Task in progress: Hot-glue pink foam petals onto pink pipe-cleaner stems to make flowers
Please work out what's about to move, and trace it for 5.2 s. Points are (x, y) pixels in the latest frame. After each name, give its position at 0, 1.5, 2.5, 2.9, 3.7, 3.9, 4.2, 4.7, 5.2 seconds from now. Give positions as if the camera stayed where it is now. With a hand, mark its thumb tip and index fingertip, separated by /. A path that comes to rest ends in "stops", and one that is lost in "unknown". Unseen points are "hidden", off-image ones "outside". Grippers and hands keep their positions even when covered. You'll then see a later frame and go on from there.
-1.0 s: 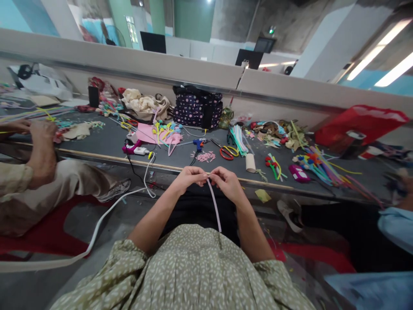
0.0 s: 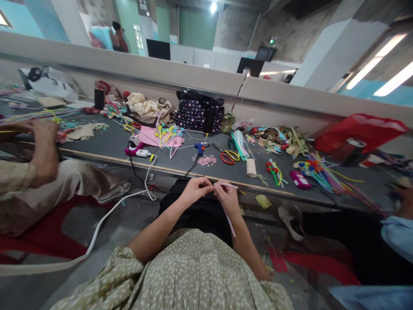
pink pipe cleaner: (221, 186) (223, 188) (215, 196) (221, 187) (215, 187) (219, 187) (219, 186) (216, 198) (215, 196)
right hand: (215, 184)/(215, 189) (214, 188)/(214, 192) (211, 194)/(207, 195) (212, 189)/(211, 192) (213, 187)/(212, 189) (213, 188)/(211, 190) (214, 186)/(212, 189) (214, 186)/(212, 190) (212, 193)/(206, 193)

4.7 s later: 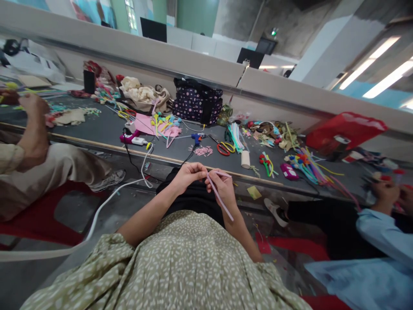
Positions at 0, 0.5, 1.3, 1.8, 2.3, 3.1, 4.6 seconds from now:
pink pipe cleaner: (212, 183) (211, 181) (213, 179) (205, 174) (211, 173) (203, 178) (212, 172)
left hand: (208, 173)/(206, 174) (208, 171)/(203, 176) (212, 173)/(208, 171) (209, 166)/(208, 166) (207, 170)/(208, 171) (210, 175)/(208, 177) (211, 172)/(212, 175)
right hand: (211, 172)/(209, 176) (208, 179)/(202, 179) (214, 171)/(212, 174) (214, 171)/(212, 167) (211, 170)/(209, 170) (212, 173)/(210, 175) (216, 174)/(214, 174)

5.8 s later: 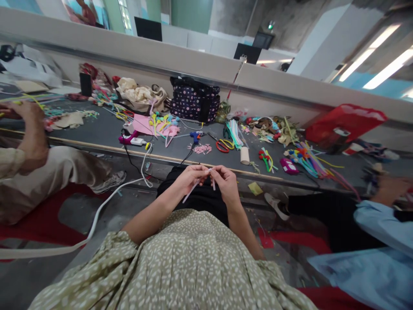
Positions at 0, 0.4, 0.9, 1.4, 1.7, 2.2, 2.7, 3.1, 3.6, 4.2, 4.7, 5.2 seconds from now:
pink pipe cleaner: (206, 174) (209, 173) (213, 174) (207, 179) (207, 180) (204, 180) (203, 179) (207, 176) (213, 180) (218, 181) (216, 174) (216, 181)

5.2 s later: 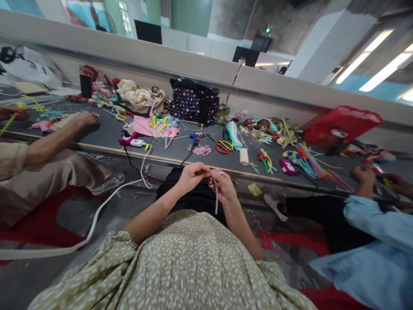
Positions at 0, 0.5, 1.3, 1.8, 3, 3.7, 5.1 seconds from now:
left hand: (211, 174)/(210, 174) (210, 171)/(206, 177) (209, 173)/(207, 178) (209, 175)/(205, 182) stops
right hand: (211, 173)/(211, 174) (211, 178)/(207, 178) (212, 175)/(211, 177) (212, 182)/(205, 180) (209, 182)/(207, 184) (209, 179)/(209, 183) (210, 183)/(207, 182)

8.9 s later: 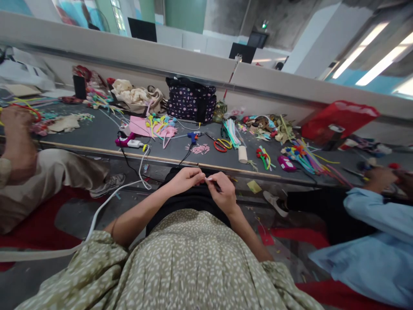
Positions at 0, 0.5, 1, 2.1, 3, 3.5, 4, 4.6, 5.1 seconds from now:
pink pipe cleaner: (208, 180) (208, 180) (209, 181) (213, 187) (211, 184) (210, 180) (209, 180) (210, 182) (211, 187)
left hand: (206, 175)/(201, 183) (205, 181)/(202, 185) (205, 179)/(202, 185) (206, 180)/(203, 184) (204, 173)/(200, 182) (205, 176)/(201, 184) (206, 178)/(203, 184) (207, 179)/(202, 185) (207, 174)/(206, 174)
right hand: (209, 182)/(207, 182) (207, 181)/(208, 183) (208, 184)/(207, 185) (208, 182)/(209, 185) (220, 178)/(216, 183) (209, 181)/(208, 181) stops

